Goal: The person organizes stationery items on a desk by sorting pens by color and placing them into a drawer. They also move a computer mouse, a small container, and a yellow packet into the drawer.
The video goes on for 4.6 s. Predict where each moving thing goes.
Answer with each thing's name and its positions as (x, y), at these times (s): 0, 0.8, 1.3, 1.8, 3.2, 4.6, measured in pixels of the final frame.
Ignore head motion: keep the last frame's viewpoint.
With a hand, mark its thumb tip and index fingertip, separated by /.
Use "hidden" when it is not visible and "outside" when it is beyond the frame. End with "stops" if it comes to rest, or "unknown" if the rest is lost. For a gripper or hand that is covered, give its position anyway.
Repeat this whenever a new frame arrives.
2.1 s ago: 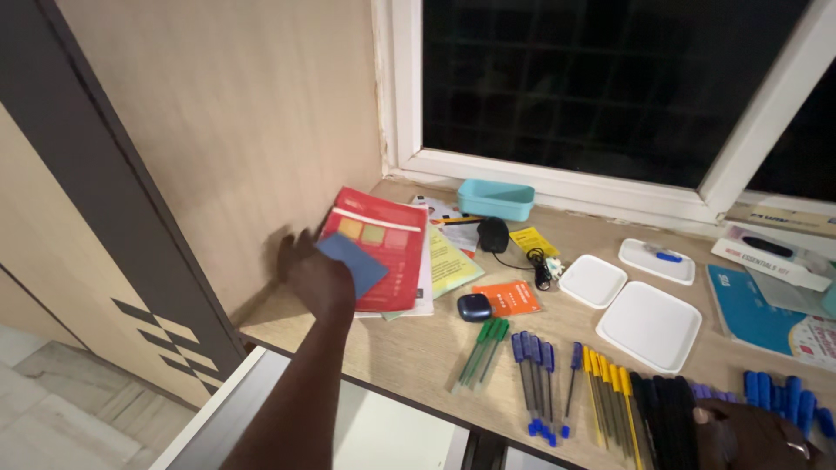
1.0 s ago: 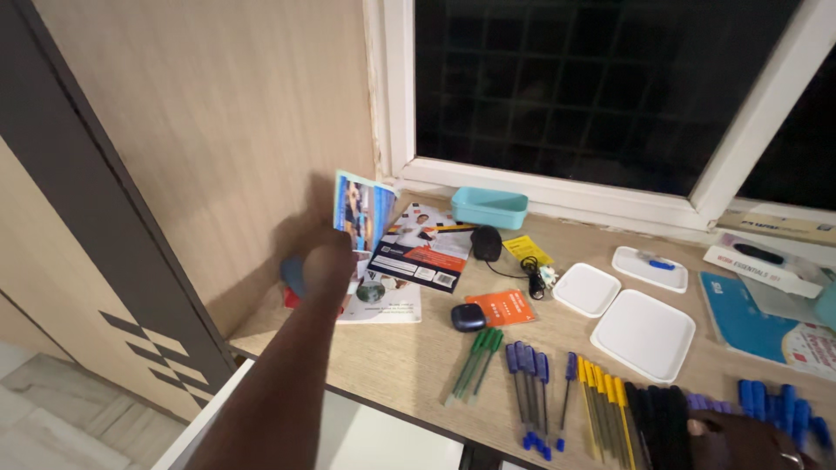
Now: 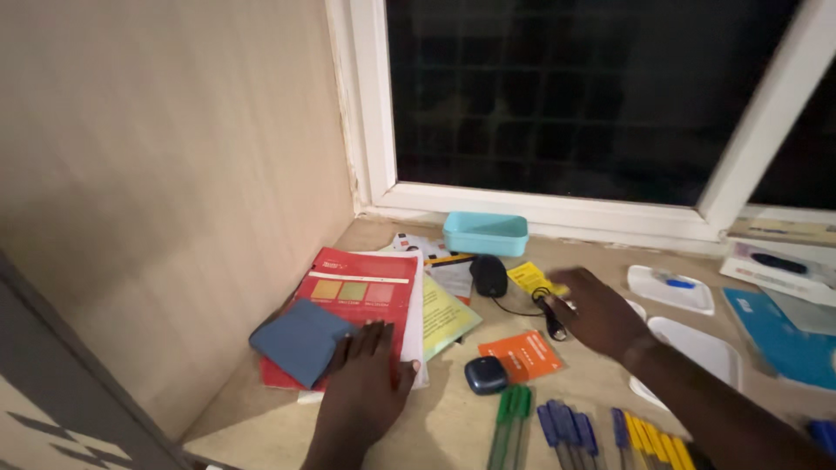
small erasers and sharpeners: hidden (491, 248) hidden hidden (805, 448) outside
left hand: (412, 366)/(385, 326) (411, 364)/(390, 324) (410, 368)/(390, 325) (408, 370)/(391, 329) (431, 420)/(392, 367) outside
right hand: (553, 304)/(552, 275) (540, 250)/(532, 229) (510, 263)/(487, 252) (538, 270)/(517, 261) (800, 469)/(821, 438) outside

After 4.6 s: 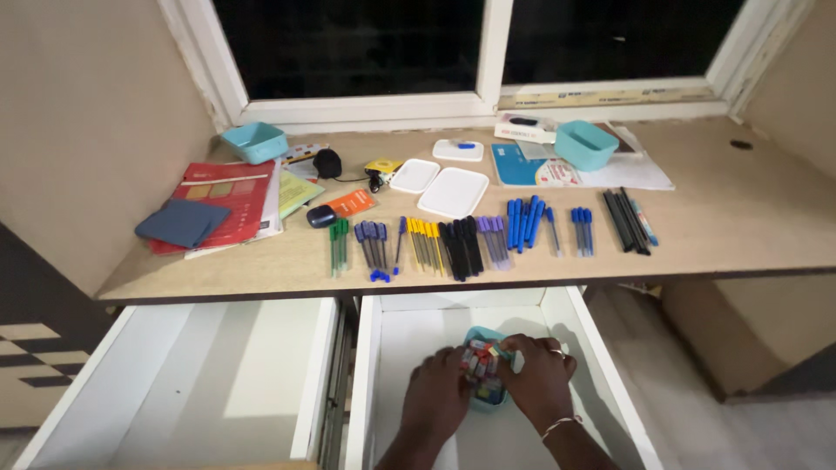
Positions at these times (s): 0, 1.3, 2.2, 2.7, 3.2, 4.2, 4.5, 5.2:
teal container of erasers and sharpeners: (485, 369) (489, 386) (480, 390) (480, 383) (479, 376) (479, 363) (488, 347) hidden
gray pen with indigo cap: (398, 245) (398, 245) (398, 245) (397, 234) (380, 232) (386, 224) (393, 217) (393, 217)
left hand: (465, 384)/(458, 346) (471, 408)/(464, 374) (454, 371)/(447, 356) (414, 266)/(399, 240) (403, 269)/(385, 248) (401, 268)/(387, 239) (405, 265)/(390, 235) (399, 265)/(387, 243)
right hand: (503, 366)/(505, 351) (503, 380)/(490, 364) (494, 382)/(482, 362) (493, 367)/(488, 357) (494, 370)/(484, 359) (492, 368)/(480, 360) (497, 313)/(490, 301) (477, 156)/(463, 151)

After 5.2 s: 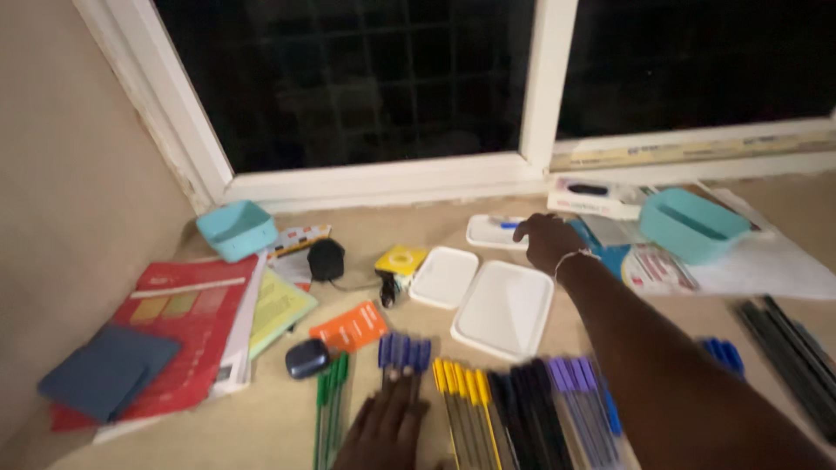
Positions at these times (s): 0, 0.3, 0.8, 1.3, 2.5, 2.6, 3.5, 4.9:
blue pen cap: (508, 225) (512, 245) (568, 240) (635, 289) hidden hidden outside (822, 346)
clear pen with blue cap: (678, 395) (678, 395) (678, 395) (678, 395) (708, 389) (708, 391) (714, 403) (714, 403)
left hand: (431, 429)/(414, 393) (421, 413)/(409, 407) (412, 419)/(409, 409) (431, 462)/(417, 392) (420, 455)/(409, 389) (419, 455)/(409, 390) (401, 446)/(397, 387) outside/(423, 410)
right hand: (537, 249)/(517, 241) (524, 246)/(510, 232) (578, 246)/(571, 239) (648, 301)/(627, 280) (722, 426)/(769, 382) (729, 425)/(768, 383) (808, 405)/outside (777, 397)/(790, 362)

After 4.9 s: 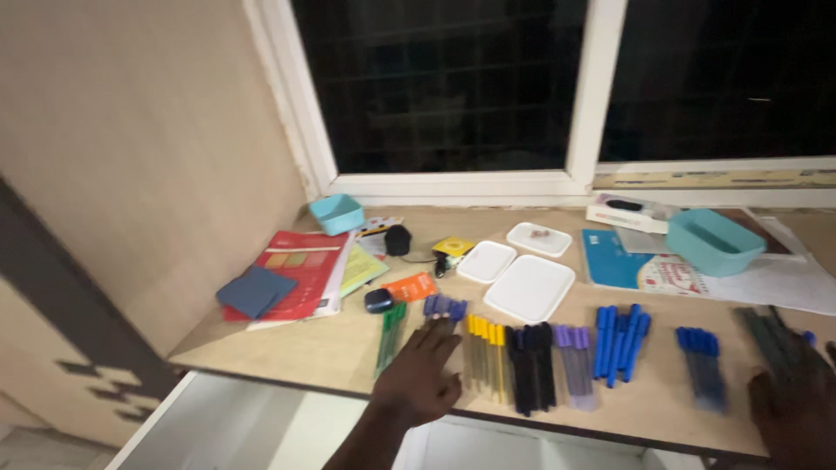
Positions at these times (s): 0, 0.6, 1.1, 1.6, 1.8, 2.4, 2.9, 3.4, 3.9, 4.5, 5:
blue pen cap: (809, 338) (806, 345) (757, 355) (747, 364) (744, 368) (747, 378) stops
left hand: (457, 381)/(456, 338) (459, 377)/(457, 339) (459, 379)/(456, 341) (462, 384)/(456, 347) (463, 385)/(457, 353) (458, 382)/(450, 358) (463, 384)/(456, 341) (461, 391)/(447, 395) (488, 323)/(491, 308) (482, 274)/(485, 277) (483, 271)/(483, 269)
right hand: (760, 377)/(772, 347) (767, 382)/(796, 352) (747, 386)/(743, 357) (742, 389)/(740, 371) (750, 392)/(747, 360) (784, 379)/(800, 369) (790, 381)/(805, 359) (776, 378)/(801, 356) (767, 374)/(810, 347) (759, 366)/(815, 346) (768, 368)/(818, 344)

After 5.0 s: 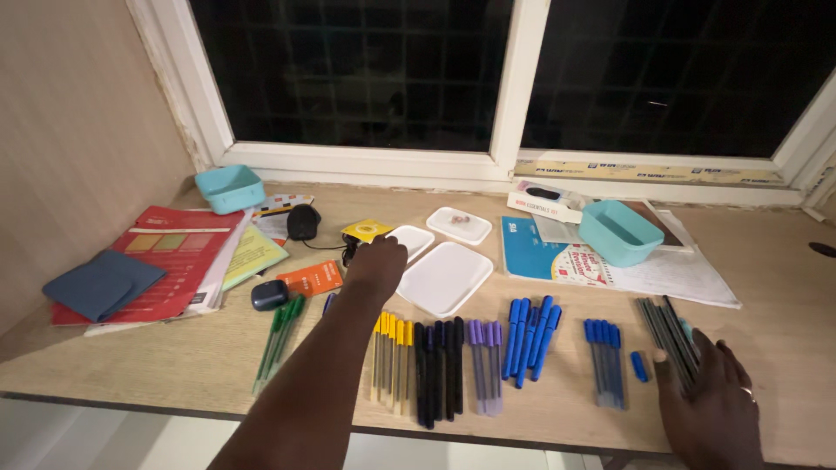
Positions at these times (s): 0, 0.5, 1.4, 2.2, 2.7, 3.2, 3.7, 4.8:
medium white lid: (406, 244) (437, 259) outside outside outside outside outside outside
left hand: (393, 260)/(393, 257) (419, 306)/(413, 296) outside outside outside outside outside outside/(387, 457)
right hand: (660, 357)/(702, 331) (666, 357)/(703, 330) outside outside outside outside outside outside

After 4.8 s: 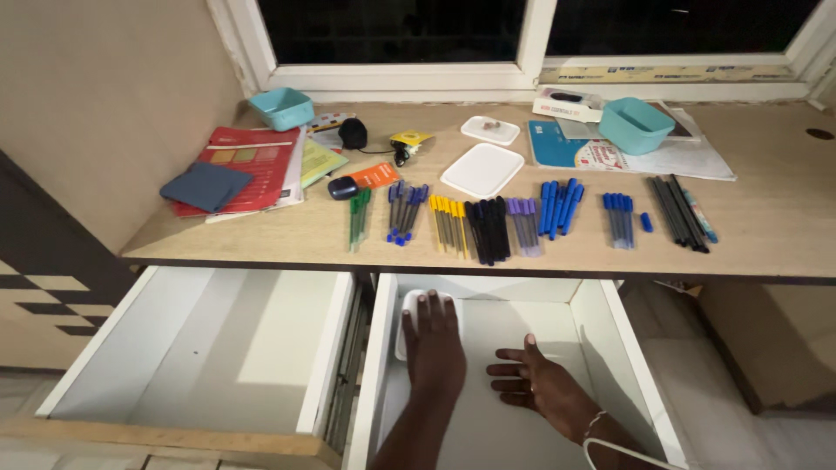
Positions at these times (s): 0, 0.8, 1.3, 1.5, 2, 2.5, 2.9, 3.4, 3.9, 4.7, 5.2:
medium white lid: (426, 325) (422, 317) (421, 317) (421, 316) (419, 315) stops
left hand: (449, 339)/(445, 297) (446, 337)/(442, 291) (445, 333)/(440, 290) (446, 340)/(441, 289) (444, 329)/(438, 286) (443, 329)/(441, 283) (451, 349)/(439, 294) (449, 340)/(438, 295) (438, 331)/(435, 294) (443, 321)/(435, 305) (450, 323)/(441, 308)
right hand: (530, 338)/(495, 358) (528, 337)/(488, 369) (525, 341)/(489, 373) (523, 340)/(488, 373) (519, 337)/(486, 372) (514, 347)/(487, 375) (506, 329)/(506, 301) (536, 280)/(561, 217) (540, 290)/(556, 225) stops

